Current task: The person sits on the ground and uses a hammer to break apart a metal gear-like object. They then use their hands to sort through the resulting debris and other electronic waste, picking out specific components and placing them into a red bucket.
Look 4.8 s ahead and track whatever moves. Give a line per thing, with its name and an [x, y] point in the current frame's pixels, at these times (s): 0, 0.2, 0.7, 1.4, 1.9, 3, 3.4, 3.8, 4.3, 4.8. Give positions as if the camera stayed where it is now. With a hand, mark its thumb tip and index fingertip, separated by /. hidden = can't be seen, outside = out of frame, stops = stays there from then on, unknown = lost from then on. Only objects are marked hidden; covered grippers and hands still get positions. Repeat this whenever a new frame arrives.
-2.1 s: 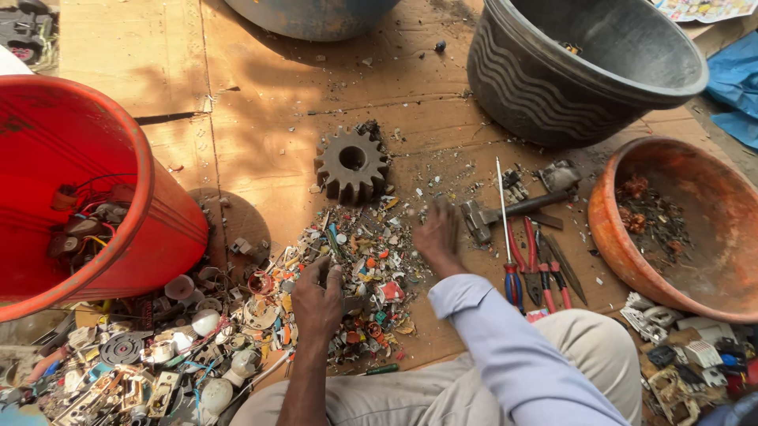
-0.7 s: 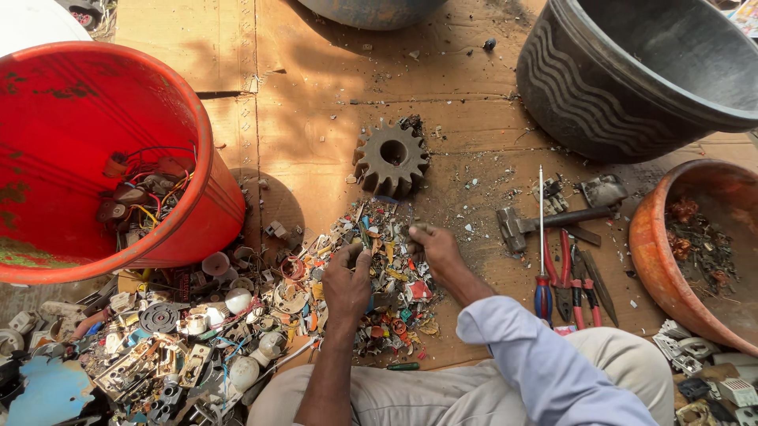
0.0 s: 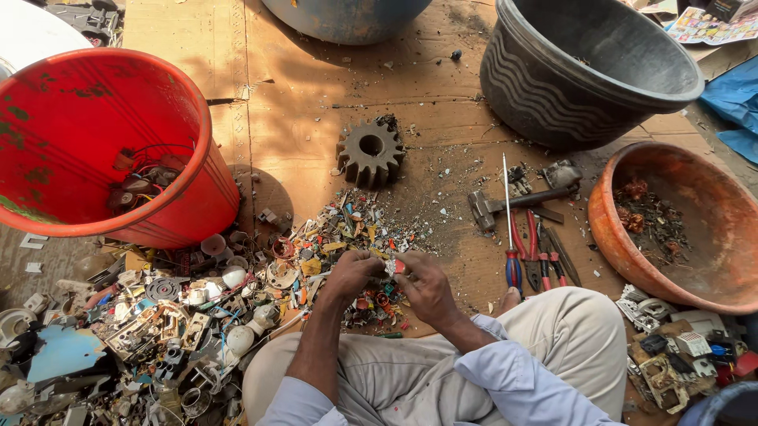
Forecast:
small red and white plastic piece: [396, 267] [400, 264] [400, 261] [380, 257] stops
thin green circuit board strip: hidden hidden hidden hidden hidden hidden [317, 271] [310, 270] [450, 233] [406, 267]
heap of colorful plastic scraps: [349, 243] [349, 243] [349, 243] [350, 261] [331, 242] [313, 244] [301, 268] [309, 271] stops
left hand: [383, 260]/[383, 270] [388, 257]/[391, 269] [383, 257]/[386, 262] [293, 231]/[285, 225] [297, 227]/[288, 219] [295, 235]/[290, 229] [255, 234]/[244, 229] [231, 266]/[220, 259] [305, 272]/[294, 263] [420, 289]/[410, 290]
right hand: [400, 275]/[399, 258] [404, 268]/[398, 267] [409, 272]/[403, 272] [390, 244]/[403, 224] [317, 279]/[328, 246] [326, 247]/[329, 231] [323, 268]/[324, 257] [324, 283]/[331, 276] [475, 242]/[474, 239] [453, 275]/[447, 271]

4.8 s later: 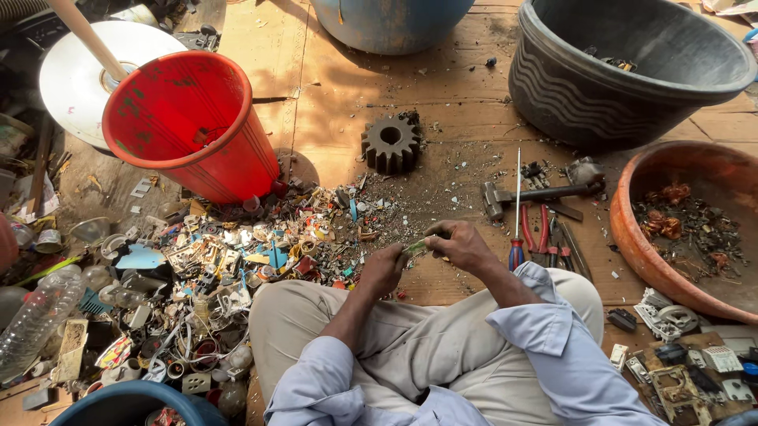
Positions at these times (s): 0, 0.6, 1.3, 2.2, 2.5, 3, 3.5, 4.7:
thin green circuit board strip: [416, 246] [467, 239] [531, 231] stops
small green screwdriver: [365, 284] [365, 284] [365, 284] [365, 284] [365, 284] [391, 252] [414, 222] hidden
heap of colorful plastic scraps: [322, 231] [322, 231] [322, 231] [302, 232] [304, 232] [301, 234] [308, 233] [321, 227]
left hand: [409, 254]/[403, 256] [326, 224]/[366, 226] [314, 230]/[304, 215] [348, 295]/[365, 277] [327, 255]/[333, 245] [333, 265]/[327, 268] [402, 235]/[396, 229] [306, 230]/[295, 226]
right hand: [429, 237]/[428, 236] [495, 210]/[504, 198] [449, 227]/[459, 212] [414, 219]/[412, 200] [414, 226]/[414, 209] [411, 239]/[414, 222] [431, 227]/[423, 221] [375, 222]/[393, 202]

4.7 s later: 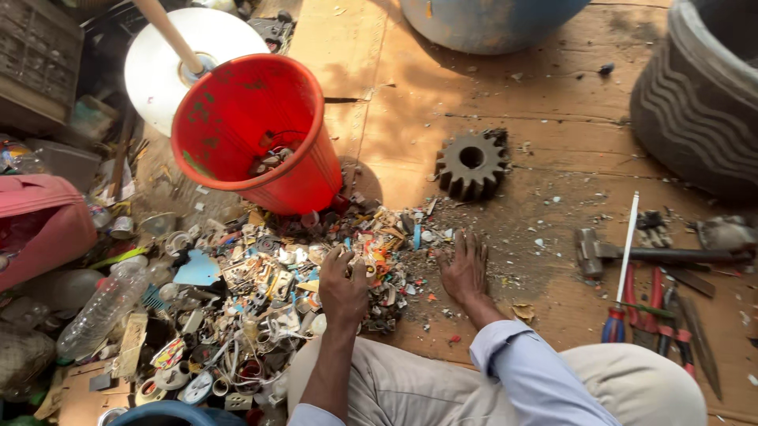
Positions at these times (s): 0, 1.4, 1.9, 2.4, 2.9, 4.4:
heap of colorful plastic scraps: [377, 260] [250, 280] [290, 291] [275, 275] [278, 282] [285, 274]
left hand: [359, 260]/[348, 251] [390, 258]/[378, 235] [405, 264]/[394, 240] [401, 274]/[390, 251] [337, 241]/[326, 225] [376, 329]/[394, 314]
right hand: [435, 249]/[457, 227] [260, 291]/[254, 270] [322, 238]/[335, 220] [270, 318]/[265, 293] [345, 268]/[345, 255] [465, 280]/[470, 259]

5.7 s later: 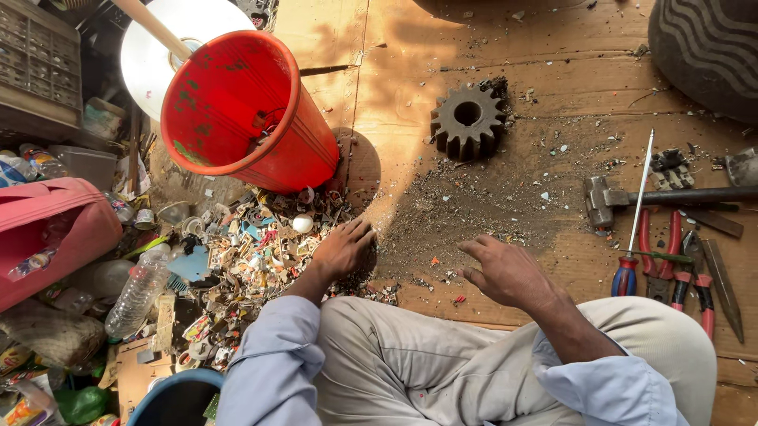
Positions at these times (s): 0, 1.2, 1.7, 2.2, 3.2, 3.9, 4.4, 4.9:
heavy metal gear: [468, 121] [468, 121] [468, 121] [468, 121] [468, 121] [468, 109] [481, 208] [478, 227]
small round black and silver component: [494, 88] [494, 88] [494, 88] [494, 88] [494, 88] [494, 88] [494, 88] [534, 217]
heap of colorful plastic scraps: [290, 254] [287, 256] [279, 262] [275, 257] [273, 251] [281, 258] stops
left hand: [367, 244]/[374, 226] [366, 306]/[393, 301] [267, 308]/[277, 296] [396, 266]/[396, 247] [303, 265]/[291, 249] [432, 227]/[424, 217] [425, 229]/[418, 220] [425, 234]/[418, 224]
right hand: [460, 273]/[462, 246] [459, 277]/[456, 250] [455, 274]/[452, 247] [459, 272]/[459, 244] [455, 288]/[453, 258] [459, 144]/[470, 108] [443, 229]/[478, 197] [533, 234]/[541, 221]

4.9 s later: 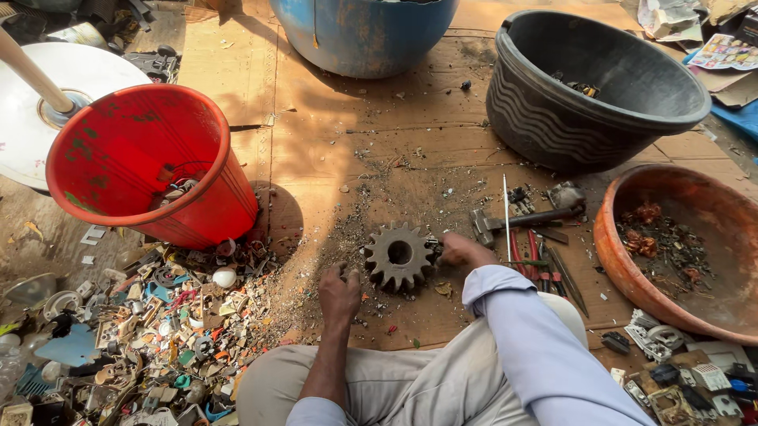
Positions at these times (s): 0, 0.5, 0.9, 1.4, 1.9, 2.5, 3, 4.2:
small round black and silver component: [436, 248] [439, 244] [425, 251] [360, 287] [355, 296] [338, 286] [345, 287] [357, 282]
left hand: [354, 273]/[344, 266] [357, 271]/[348, 264] [383, 272]/[386, 267] [368, 286]/[364, 275] [344, 274]/[328, 283] [319, 269]/[316, 270] [333, 266]/[340, 271] [337, 267]/[357, 266]
right hand: [439, 261]/[442, 250] [446, 257]/[451, 254] [431, 261]/[428, 254] [364, 277]/[357, 273] [361, 276]/[357, 279] [357, 299]/[357, 288] [352, 292]/[351, 280] [359, 276]/[352, 269]

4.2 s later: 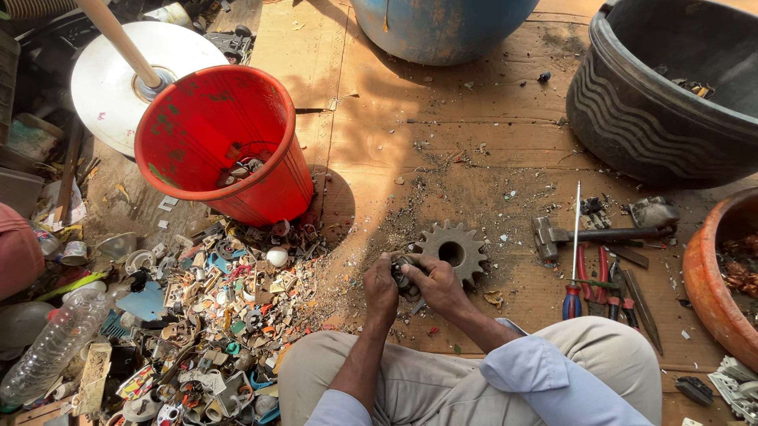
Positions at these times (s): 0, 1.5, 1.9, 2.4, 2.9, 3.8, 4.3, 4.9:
small round black and silver component: [402, 272] [408, 272] [404, 273] [410, 261] [407, 270] [404, 263] [400, 276] [371, 261]
left hand: [384, 255]/[403, 255] [387, 255]/[395, 267] [381, 252]/[391, 265] [276, 271]/[251, 274] [399, 257]/[395, 254] [372, 251]/[383, 275] [388, 264]/[393, 266] [361, 252]/[368, 251]
right hand: [405, 268]/[398, 259] [410, 268]/[410, 263] [411, 265]/[402, 266] [417, 256]/[411, 259] [413, 263]/[409, 266] [416, 261]/[407, 256] [410, 262]/[400, 258] [395, 277]/[396, 255]

